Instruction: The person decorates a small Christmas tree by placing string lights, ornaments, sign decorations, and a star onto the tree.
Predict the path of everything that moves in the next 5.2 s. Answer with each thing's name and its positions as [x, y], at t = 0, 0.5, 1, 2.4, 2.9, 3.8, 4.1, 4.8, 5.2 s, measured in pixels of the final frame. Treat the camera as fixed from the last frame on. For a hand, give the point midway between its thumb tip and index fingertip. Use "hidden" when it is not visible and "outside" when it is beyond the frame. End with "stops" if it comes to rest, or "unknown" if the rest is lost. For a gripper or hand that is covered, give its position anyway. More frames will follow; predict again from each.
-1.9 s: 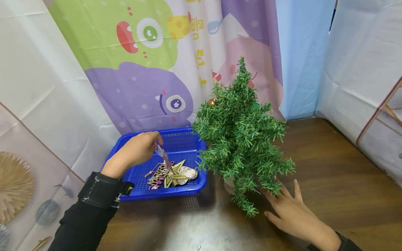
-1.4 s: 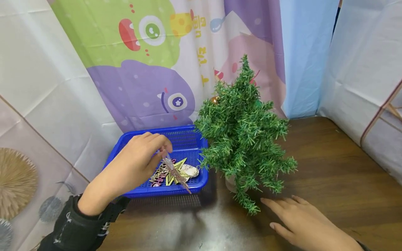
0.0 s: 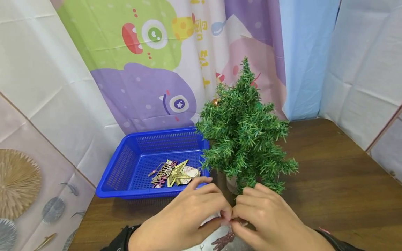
pink glitter star ornament: [224, 241] [226, 227] [230, 197] [243, 168] [243, 172] stops
left hand: [226, 215] [224, 201] [229, 162] [238, 131] [229, 138] [165, 134] [173, 146] [192, 164] [195, 167]
right hand: [227, 215] [229, 205] [242, 168] [251, 133] [250, 139] [257, 155] [258, 156] [263, 157] [270, 157]

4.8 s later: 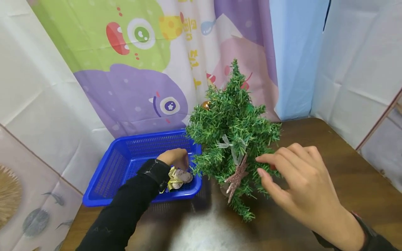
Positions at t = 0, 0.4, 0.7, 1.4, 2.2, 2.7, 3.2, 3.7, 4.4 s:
wooden heart ornament: [183, 178] [185, 177] [184, 178] [179, 176] [161, 204] outside outside [275, 175] [270, 164]
left hand: [184, 168] [188, 169] [187, 167] [178, 156] [167, 158] [220, 207] [242, 191] [258, 130] [251, 119]
right hand: [255, 163] [262, 163] [261, 163] [254, 167] [241, 177] unknown

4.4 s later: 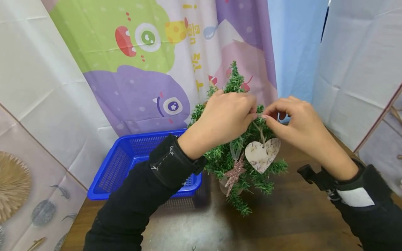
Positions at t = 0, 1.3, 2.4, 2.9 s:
wooden heart ornament: [262, 155] [251, 160] stops
left hand: [248, 117] [198, 203] [223, 202] [217, 202]
right hand: [258, 118] [276, 196] [245, 189] [254, 202]

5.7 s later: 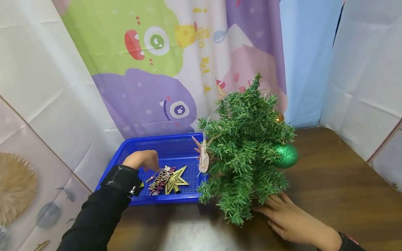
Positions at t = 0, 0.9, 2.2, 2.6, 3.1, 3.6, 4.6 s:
Merry Christmas sign: [161, 181] [163, 181] [186, 209] [221, 228] [242, 201] [243, 176] [242, 170]
right hand: [255, 211] [257, 212] [256, 224] [239, 231] [264, 198] [264, 177] [262, 169]

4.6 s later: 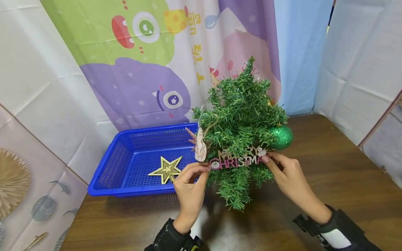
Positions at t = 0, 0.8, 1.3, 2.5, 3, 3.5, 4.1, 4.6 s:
gold star tree topper: [166, 170] [166, 170] [166, 170] [166, 170] [166, 170] [170, 168] [174, 165] [172, 164]
left hand: [206, 166] [208, 165] [208, 167] [154, 150] [155, 170] [152, 172] [155, 171] [154, 169]
right hand: [258, 155] [262, 158] [264, 157] [274, 180] [272, 184] stops

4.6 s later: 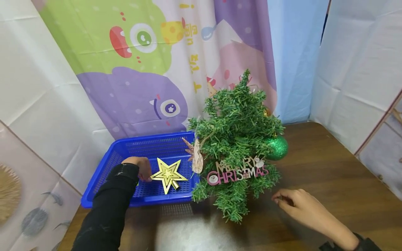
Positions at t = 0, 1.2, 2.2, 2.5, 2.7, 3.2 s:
gold star tree topper: [168, 174] [157, 148] [142, 95] [148, 83] [155, 82] hidden
left hand: [151, 178] [140, 151] [124, 105] [127, 93] [133, 91] unknown
right hand: [267, 195] [266, 197] [294, 161] [294, 132] [285, 118] unknown

